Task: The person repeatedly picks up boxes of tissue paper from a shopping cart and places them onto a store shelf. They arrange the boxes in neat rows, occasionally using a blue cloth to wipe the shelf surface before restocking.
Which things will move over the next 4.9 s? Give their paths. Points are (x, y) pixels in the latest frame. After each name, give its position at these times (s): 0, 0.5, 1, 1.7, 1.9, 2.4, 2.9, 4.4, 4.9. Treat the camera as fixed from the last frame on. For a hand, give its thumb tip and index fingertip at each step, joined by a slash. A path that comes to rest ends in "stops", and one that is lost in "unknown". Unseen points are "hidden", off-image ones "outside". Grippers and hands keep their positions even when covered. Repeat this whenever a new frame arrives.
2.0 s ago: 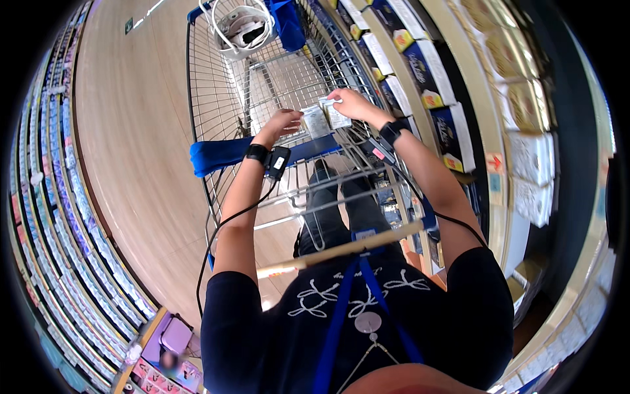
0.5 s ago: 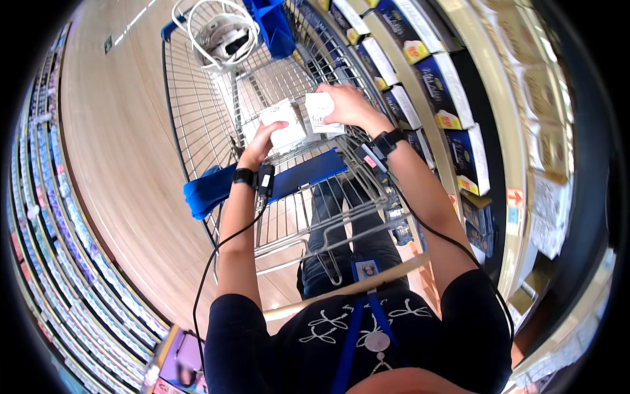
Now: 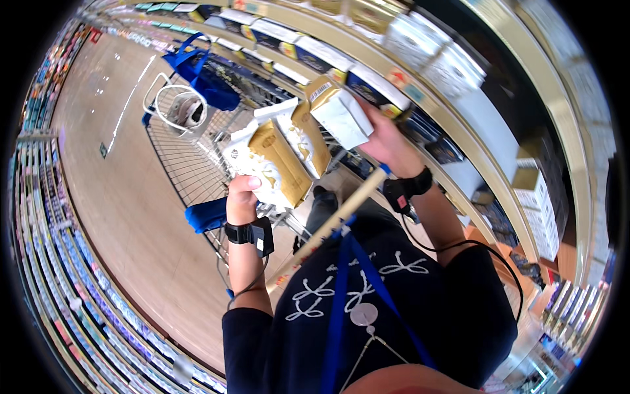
white and gold soft tissue pack: (340, 113) (456, 153) (481, 159) (481, 105) (471, 99) stops
white and gold soft tissue pack: (300, 136) (438, 164) (462, 161) (409, 122) (403, 117) (471, 138) (539, 195) (510, 138) (484, 92)
white and gold soft tissue pack: (268, 165) (399, 181) (429, 171) (382, 142) (376, 140) (444, 163) (460, 154) (460, 163) (439, 160)
left hand: (249, 184)/(264, 142) (374, 198)/(402, 148) (410, 183)/(431, 142) (380, 158)/(380, 116) (378, 157)/(367, 102) (465, 148)/(457, 111) (474, 150)/(472, 123) (474, 165)/(483, 132) (453, 163)/(457, 122)
right hand: (361, 99)/(339, 96) (472, 158)/(445, 141) (491, 166)/(473, 146) (481, 121)/(499, 109) (471, 113)/(490, 98) (455, 187)/(492, 139) (531, 222)/(523, 157) (500, 141)/(521, 144) (481, 105)/(491, 100)

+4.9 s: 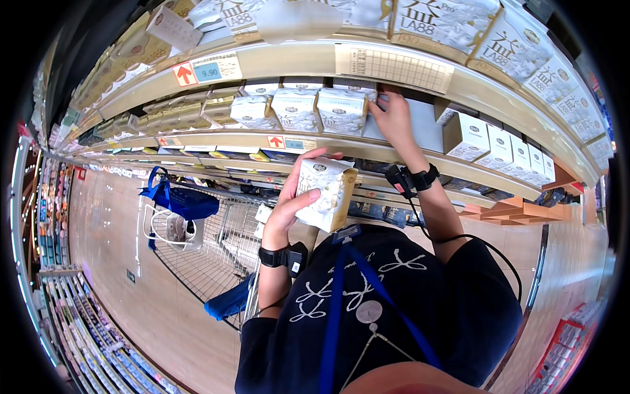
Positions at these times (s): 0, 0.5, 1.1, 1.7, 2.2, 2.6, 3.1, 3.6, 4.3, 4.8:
white and gold soft tissue pack: (326, 192) (346, 178) (408, 152) (411, 150) (397, 116) (385, 113) stops
white and gold soft tissue pack: hidden hidden hidden hidden hidden hidden hidden (258, 219) (279, 219) (257, 219)
white and gold soft tissue pack: hidden hidden hidden hidden hidden hidden hidden hidden (267, 231) (249, 234)
white and gold soft tissue pack: hidden hidden hidden hidden hidden hidden hidden (252, 236) (274, 235) (257, 239)
left hand: (321, 194)/(327, 148) (347, 171)/(346, 141) (389, 152)/(400, 122) (374, 169)/(386, 136) (370, 171)/(375, 136) (355, 169)/(360, 139) (231, 240)/(226, 224) (242, 242)/(247, 241) (270, 230)/(272, 235) (248, 237)/(257, 236)
right hand: (366, 101)/(376, 87) (387, 137)/(390, 108) (401, 180)/(412, 135) (397, 184)/(420, 132) (394, 139)/(403, 102) (397, 128)/(388, 111) (279, 180)/(267, 183) (253, 220)/(256, 219) (275, 227)/(278, 206) (251, 222)/(254, 221)

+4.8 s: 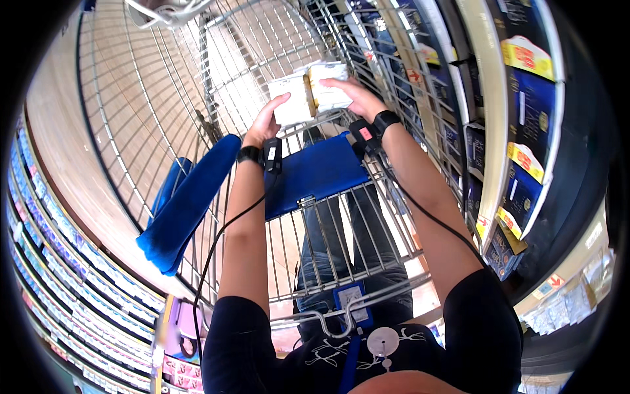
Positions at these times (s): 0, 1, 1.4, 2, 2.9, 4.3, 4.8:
white and gold soft tissue pack: (330, 87) (494, 336) (483, 349) (475, 360) (509, 366) (534, 303) (532, 333)
white and gold soft tissue pack: (288, 85) (513, 290) (508, 309) (479, 330) (494, 338) (513, 336) (511, 334)
white and gold soft tissue pack: (292, 103) (467, 306) (476, 315) (459, 331) (469, 341) (488, 339) (487, 336)
left hand: (287, 94)/(292, 94) (468, 325)/(482, 275) (479, 330)/(496, 295) (460, 342)/(473, 316) (467, 356)/(485, 322) (484, 356)/(503, 319) (485, 352)/(504, 316)
right hand: (321, 83)/(317, 77) (483, 349)/(512, 326) (479, 354)/(501, 345) (475, 369)/(494, 345) (513, 358)/(508, 371) (539, 312)/(544, 308) (516, 342)/(526, 339)

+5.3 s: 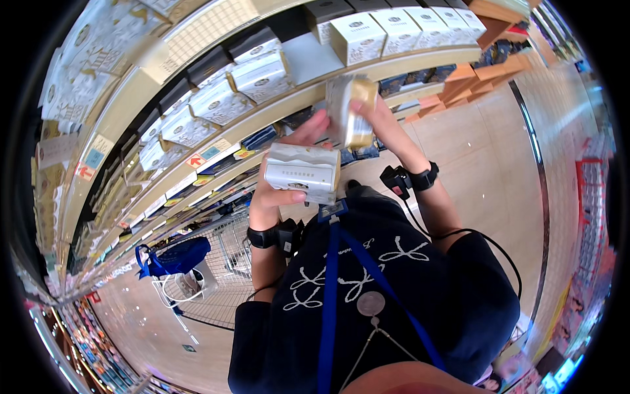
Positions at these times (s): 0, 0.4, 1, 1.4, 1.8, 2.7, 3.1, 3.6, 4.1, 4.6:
white and gold soft tissue pack: (351, 110) (374, 103) (330, 109) (343, 62) (316, 31) (300, 46) (304, 38) stops
white and gold soft tissue pack: (303, 173) (292, 172) (288, 166) (299, 157) (294, 164) (296, 163) (299, 144) (339, 87) (340, 93) (322, 56)
left hand: (302, 195)/(314, 132) (291, 195)/(298, 139) (273, 178)/(292, 133) (295, 170)/(302, 113) (294, 179)/(292, 132) (296, 177)/(286, 128) (299, 145)/(288, 122) (321, 126)/(314, 81) (325, 130)/(315, 87) (284, 127)/(283, 105)
right hand: (349, 99)/(346, 82) (400, 77)/(345, 77) (354, 124)/(348, 63) (356, 78)/(375, 44) (333, 45)/(331, 19) (313, 40)/(306, 29) (318, 110)/(300, 76) (347, 125)/(348, 62) (350, 120)/(341, 77) (338, 76)/(329, 41)

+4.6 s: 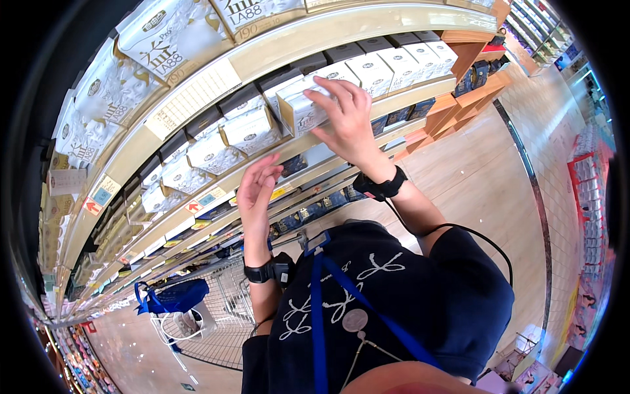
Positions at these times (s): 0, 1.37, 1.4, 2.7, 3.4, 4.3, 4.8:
metal shopping cart: (217, 310) (239, 328) (239, 328) (371, 274) (349, 265) stops
white and gold soft tissue pack: (305, 106) (259, 119) (259, 119) (259, 119) (259, 119) hidden hidden
left hand: (273, 176)/(271, 155) (283, 324)/(290, 321) (282, 323)/(292, 321) (396, 271)/(395, 278) (375, 172)/(364, 168) (374, 95)/(352, 62) (374, 102)/(353, 66)
right hand: (319, 126)/(308, 95) (268, 276)/(270, 270) (268, 276)/(273, 267) (389, 224)/(391, 215) (402, 156)/(397, 153) (399, 84)/(400, 49) (402, 90)/(400, 54)

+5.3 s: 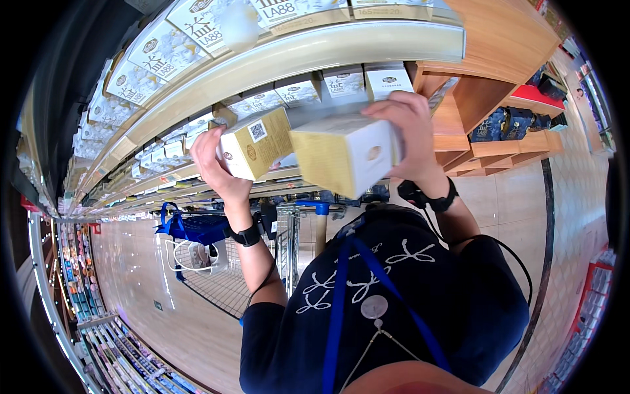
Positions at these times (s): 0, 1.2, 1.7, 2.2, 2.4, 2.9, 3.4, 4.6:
bunch of white and gold cardboard boxes: (315, 150) (318, 163) (251, 263) (264, 244) (278, 239) (289, 236) (296, 239) (294, 248)
left hand: (276, 153)/(218, 129) (262, 202)/(271, 167) (222, 295)/(232, 278) (241, 262)/(255, 249) (259, 255)/(273, 244) (272, 248)/(288, 246) (297, 245)/(287, 245) (287, 246)/(286, 248)
right hand: (360, 169)/(374, 110) (356, 159)/(346, 119) (224, 243)/(234, 244) (244, 233)/(258, 229) (259, 231)/(276, 220) (271, 229)/(280, 218) (286, 237)/(284, 228) (286, 244)/(281, 236)

